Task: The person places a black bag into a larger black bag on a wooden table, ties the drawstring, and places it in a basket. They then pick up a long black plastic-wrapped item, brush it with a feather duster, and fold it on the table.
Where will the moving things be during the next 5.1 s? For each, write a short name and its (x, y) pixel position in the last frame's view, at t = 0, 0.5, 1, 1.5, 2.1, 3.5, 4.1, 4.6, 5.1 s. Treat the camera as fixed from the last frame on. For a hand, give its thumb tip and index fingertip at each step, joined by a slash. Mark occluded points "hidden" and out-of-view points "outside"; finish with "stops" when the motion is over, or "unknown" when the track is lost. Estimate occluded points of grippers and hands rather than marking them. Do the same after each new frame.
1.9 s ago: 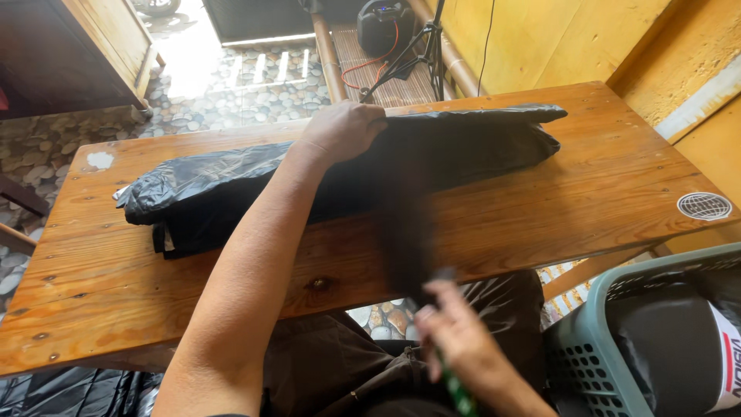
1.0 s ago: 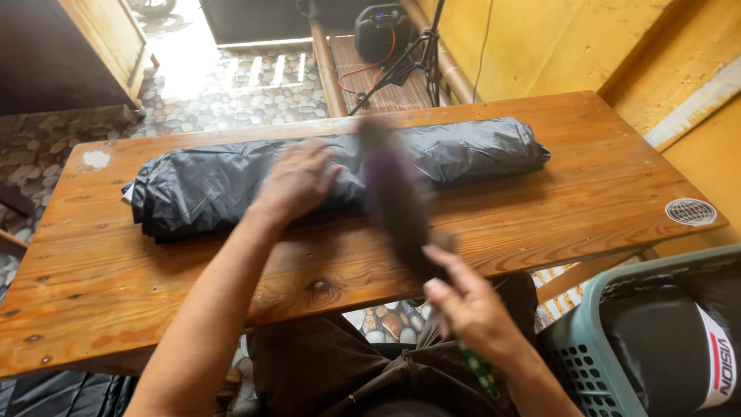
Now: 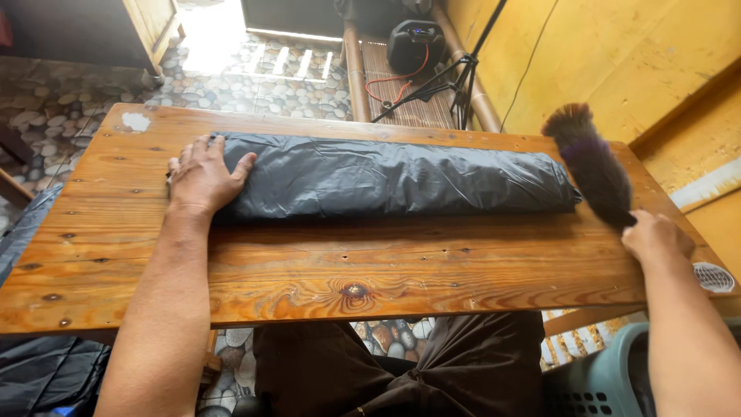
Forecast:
long folded black cover: (376, 178) (391, 182) (391, 180) (401, 178) (409, 183) (410, 187) (414, 194) (422, 195) (424, 195)
feather duster with green handle: (602, 180) (623, 185) (615, 171) (576, 137) (576, 137) (576, 137) (576, 137) (576, 137) hidden
left hand: (255, 155)/(222, 138) (271, 164)/(240, 143) (270, 161)/(237, 142) (269, 159)/(234, 143) (378, 168)/(353, 140) (287, 161)/(256, 140) (284, 168)/(262, 150) (270, 162)/(264, 152) (238, 160)/(199, 170)
right hand: (629, 229)/(629, 214) (662, 241)/(665, 235) (626, 202)/(648, 197) (469, 163)/(482, 152) (466, 165)/(480, 153) (511, 167)/(531, 161) (503, 168)/(515, 155) (274, 183)/(277, 158) (273, 186)/(277, 163)

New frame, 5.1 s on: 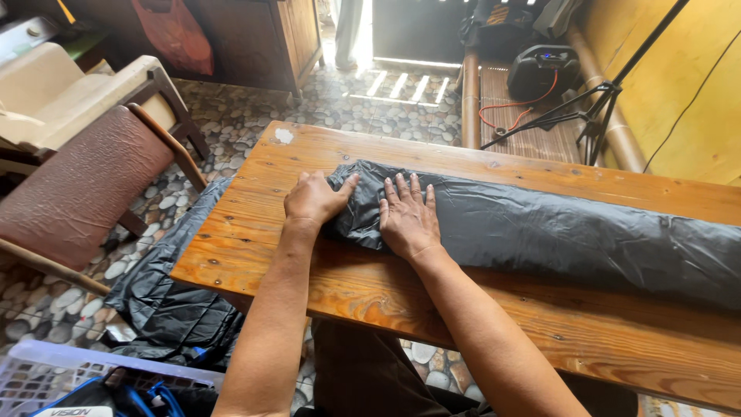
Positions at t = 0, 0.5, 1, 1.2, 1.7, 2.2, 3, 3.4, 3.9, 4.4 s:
long folded black cover: (533, 232) (540, 232) (541, 234) (543, 234) (545, 232) (548, 233) (546, 236) (542, 234) (561, 238) (572, 240)
left hand: (356, 177)/(324, 182) (384, 183)/(358, 186) (377, 164)/(340, 172) (378, 159)/(346, 169) (374, 155)/(363, 170) (352, 195)/(356, 185) (387, 224)/(370, 201) (383, 227)/(370, 209) (388, 246)/(400, 204) (398, 243)/(411, 219)
right hand: (381, 203)/(387, 183) (381, 202)/(387, 183) (381, 201)/(386, 181) (382, 201)/(387, 181) (382, 200)/(387, 181) (387, 199)/(390, 178) (390, 196)/(390, 178) (396, 197)/(391, 179) (442, 145)/(429, 159) (426, 168)/(435, 172)

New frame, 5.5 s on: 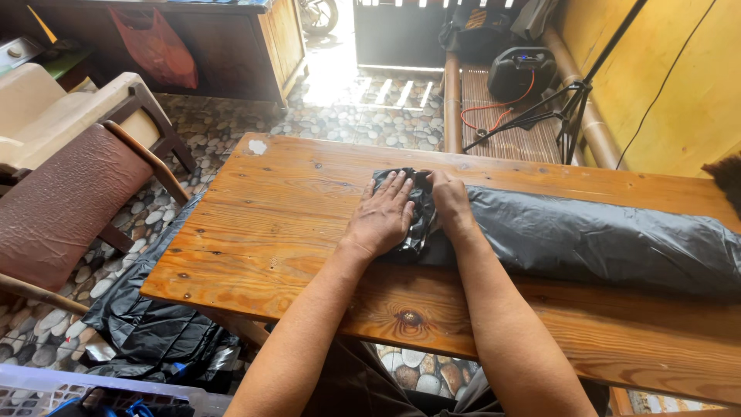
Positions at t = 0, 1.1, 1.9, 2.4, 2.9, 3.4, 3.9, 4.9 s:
left hand: (412, 205)/(411, 182) (441, 211)/(422, 183) (439, 211)/(422, 182) (436, 217)/(413, 170) (425, 192)/(411, 169) (377, 185)/(369, 175) (407, 200)/(377, 195) (425, 214)/(389, 191)
right hand: (427, 173)/(422, 171) (600, 208)/(613, 205) (430, 181)/(431, 163) (429, 173)/(426, 159) (436, 174)/(423, 167) (406, 205)/(411, 185) (405, 198)/(408, 186) (418, 194)/(417, 178)

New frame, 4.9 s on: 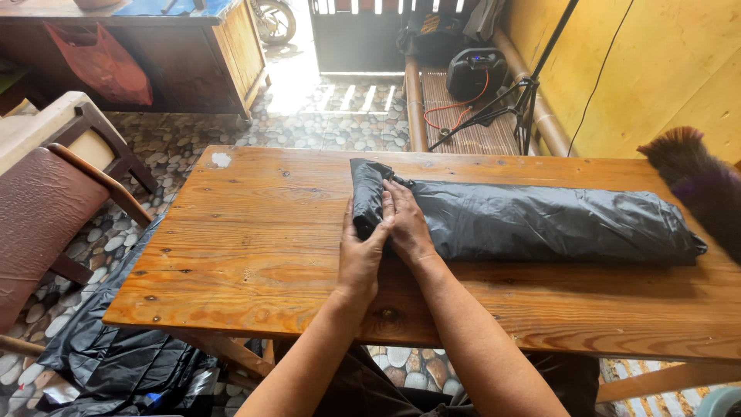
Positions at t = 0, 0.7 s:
left hand: (393, 213)/(357, 194) (382, 230)/(365, 193)

